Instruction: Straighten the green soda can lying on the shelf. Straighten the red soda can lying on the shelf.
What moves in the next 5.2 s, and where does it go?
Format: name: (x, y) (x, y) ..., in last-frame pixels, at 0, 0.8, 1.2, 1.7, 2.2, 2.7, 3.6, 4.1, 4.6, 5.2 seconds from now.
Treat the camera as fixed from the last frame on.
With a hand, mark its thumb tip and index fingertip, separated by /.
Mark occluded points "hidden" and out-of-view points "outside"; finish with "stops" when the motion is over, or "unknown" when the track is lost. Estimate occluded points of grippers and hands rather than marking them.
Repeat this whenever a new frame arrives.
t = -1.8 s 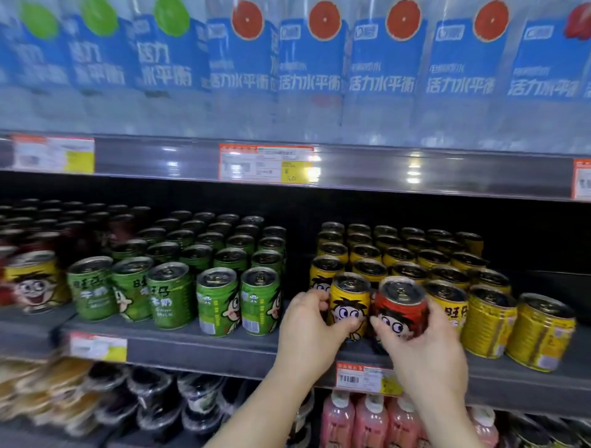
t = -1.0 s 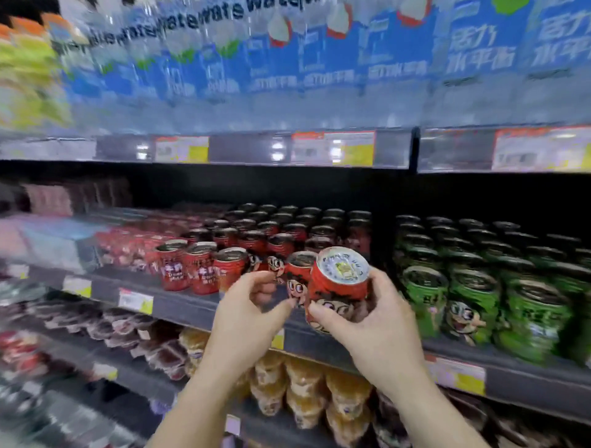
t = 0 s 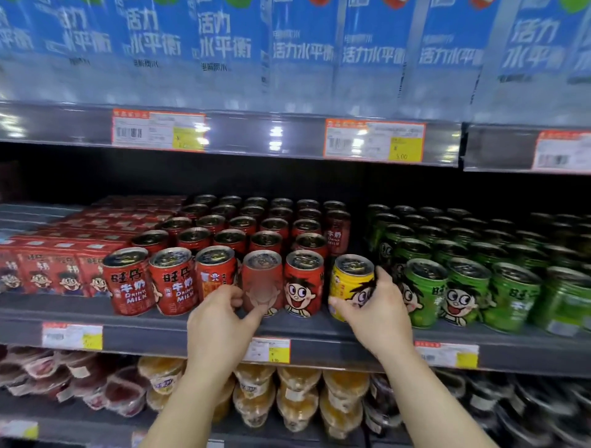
yellow cartoon milk can: (352, 287) outside outside outside stops
left hand: (267, 302)/(244, 292) outside outside outside outside outside outside outside outside outside
right hand: (328, 297)/(367, 272) outside outside outside outside outside outside outside outside outside

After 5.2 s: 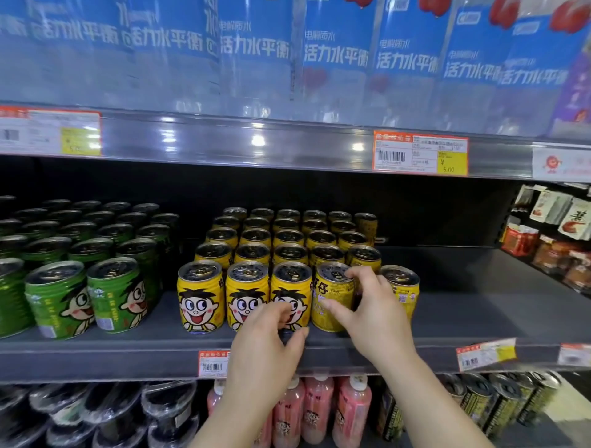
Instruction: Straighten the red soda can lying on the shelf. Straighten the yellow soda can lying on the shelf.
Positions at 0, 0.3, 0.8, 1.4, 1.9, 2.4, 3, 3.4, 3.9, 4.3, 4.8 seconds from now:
yellow cartoon milk can: (400, 292) (400, 292) (400, 292) (400, 292) (393, 299) (373, 300) (384, 297) hidden hidden hidden hidden
left hand: (307, 322)/(293, 295) (305, 322)/(291, 303) (304, 322)/(291, 308) (298, 316)/(289, 318) (332, 339)/(322, 332) (339, 327)/(331, 330) (328, 328)/(316, 312) (60, 383)/(47, 363) outside outside outside
right hand: (323, 298)/(345, 270) (309, 294)/(345, 272) (322, 299)/(358, 255) (308, 304)/(345, 258) (383, 311)/(425, 269) (367, 312)/(386, 287) (370, 309)/(405, 286) (103, 358)/(130, 327) outside outside outside

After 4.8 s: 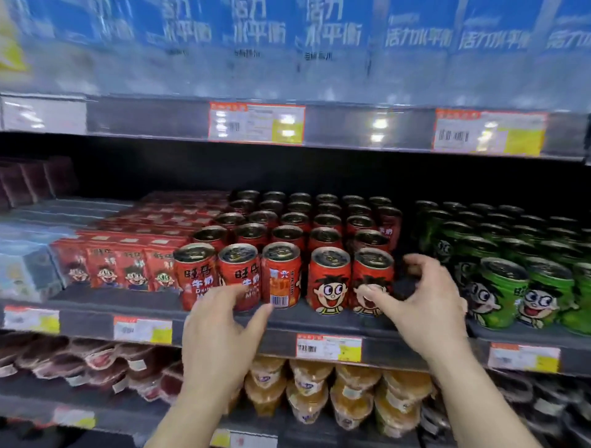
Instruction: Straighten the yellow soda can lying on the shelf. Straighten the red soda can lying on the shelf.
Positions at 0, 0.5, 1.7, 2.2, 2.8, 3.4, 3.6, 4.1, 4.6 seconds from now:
red cartoon milk can: (196, 275) (196, 275) (209, 273) (205, 272) (209, 267) (204, 269) (211, 269) stops
left hand: (270, 304)/(248, 286) (242, 310)/(238, 258) (218, 297)/(198, 269) (219, 286)/(181, 266) (213, 281)/(197, 277) (216, 292)/(188, 290) (277, 298)/(241, 275) (538, 323)/(470, 280) (512, 314)/(474, 295)
right hand: (359, 284)/(405, 252) (280, 277)/(285, 243) (225, 273)/(253, 236) (220, 267)/(239, 237) (236, 264)/(238, 239) (244, 295)/(255, 248) (341, 314)/(352, 274) outside (546, 298)/(543, 271)

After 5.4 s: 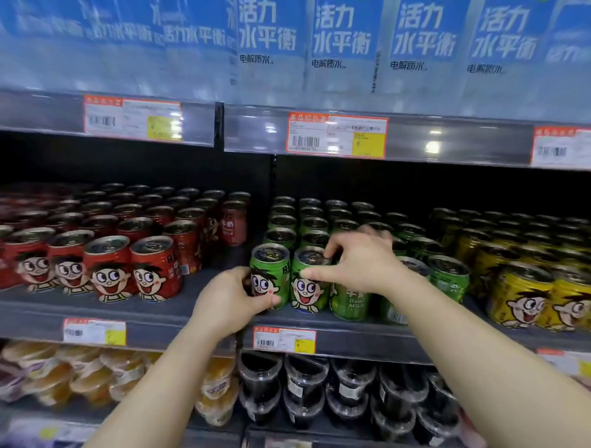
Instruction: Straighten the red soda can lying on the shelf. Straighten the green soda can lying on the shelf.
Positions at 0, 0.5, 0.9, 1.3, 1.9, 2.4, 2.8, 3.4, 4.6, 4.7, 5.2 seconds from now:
green cartoon milk can: (350, 296) (351, 285) (350, 285) (350, 288) (351, 285) stops
green cartoon milk can: (406, 288) (406, 288) (406, 288) (406, 288) (406, 288) (401, 293) (400, 288) (393, 287) stops
left hand: (281, 296)/(264, 277) (306, 321)/(279, 299) (334, 331)/(311, 321) (331, 333)/(310, 325) (335, 332)/(312, 323) (381, 334)/(360, 327) (382, 331)/(361, 327) (381, 330)/(363, 314) (406, 335)/(391, 324) (405, 336)/(390, 324) (417, 328)/(398, 315)
right hand: (300, 270)/(325, 260) (339, 263)/(345, 241) (349, 271)/(345, 248) (340, 268)/(357, 262) (355, 269)/(351, 239) (405, 286)/(384, 248) (404, 287)/(387, 251) (397, 287)/(390, 256) (448, 270)/(462, 269) (441, 269)/(461, 270) (432, 266)/(458, 267)

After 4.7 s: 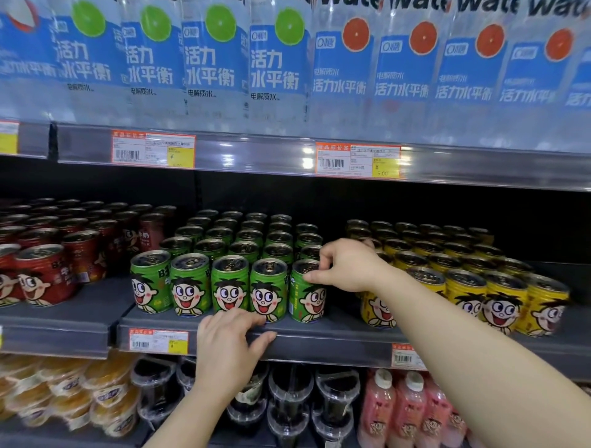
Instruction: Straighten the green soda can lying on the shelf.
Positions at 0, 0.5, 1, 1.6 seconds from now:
left hand: (274, 335)/(264, 325) (280, 327)/(270, 316) (186, 307)/(166, 301) (154, 298)/(135, 295)
right hand: (300, 271)/(322, 272) (292, 268)/(321, 270) (288, 306)/(331, 279) (258, 305)/(328, 284)

